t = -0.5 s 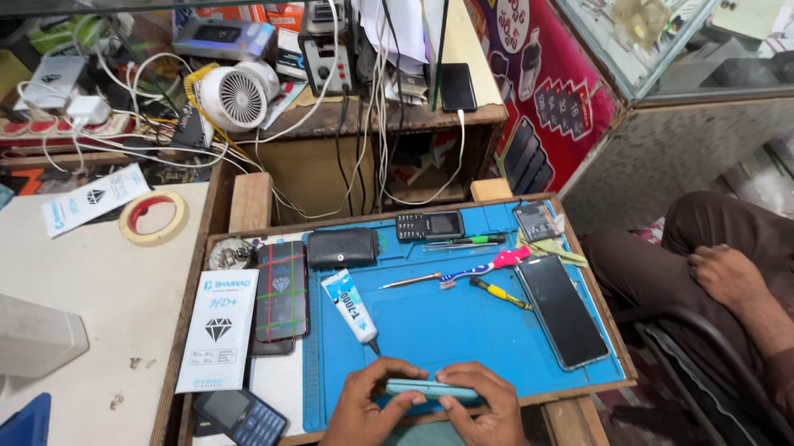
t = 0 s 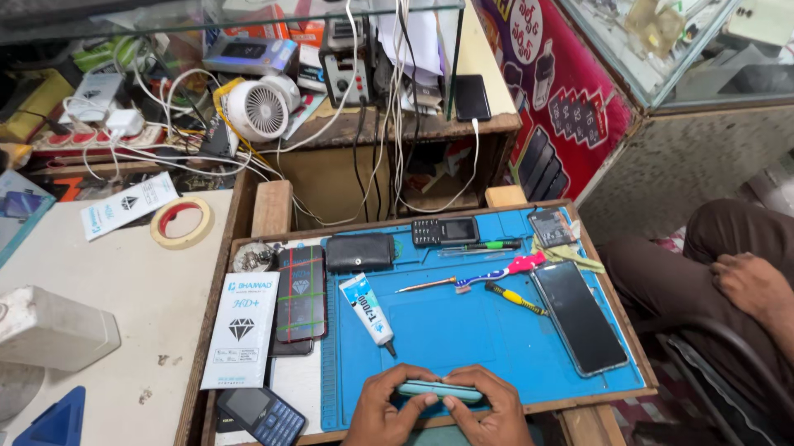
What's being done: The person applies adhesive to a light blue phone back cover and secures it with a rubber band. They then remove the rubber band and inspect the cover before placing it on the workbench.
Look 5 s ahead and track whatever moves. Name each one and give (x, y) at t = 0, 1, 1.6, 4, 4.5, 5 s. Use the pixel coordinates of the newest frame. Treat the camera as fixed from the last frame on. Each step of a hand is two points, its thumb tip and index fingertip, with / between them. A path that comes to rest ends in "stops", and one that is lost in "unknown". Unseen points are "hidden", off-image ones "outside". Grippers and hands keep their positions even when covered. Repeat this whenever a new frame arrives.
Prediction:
left hand: (433, 398)/(431, 384) (420, 383)/(410, 345) (431, 386)/(420, 362) unknown
right hand: (446, 396)/(448, 382) (453, 384)/(446, 370) (442, 403)/(439, 378) (560, 367)/(497, 316) (439, 374)/(430, 351) (437, 389)/(432, 373)

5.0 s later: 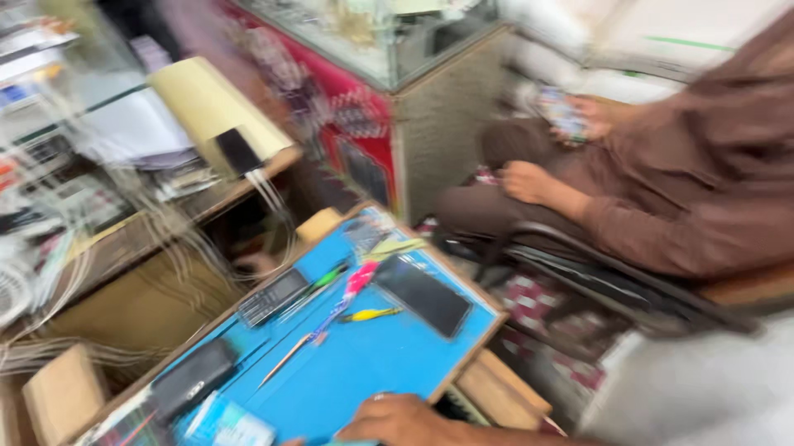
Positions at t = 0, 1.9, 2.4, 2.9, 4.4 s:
light blue keypad phone: hidden (268, 325) (273, 329) (273, 329) (295, 319)
thin copper-coloured screwdriver: (284, 362) (284, 362) (265, 337) (265, 374) (303, 390)
right hand: outside/(348, 434) (257, 343)/(230, 317) (227, 337)/(236, 319) (266, 369)/(262, 356) (360, 237)/(346, 235)

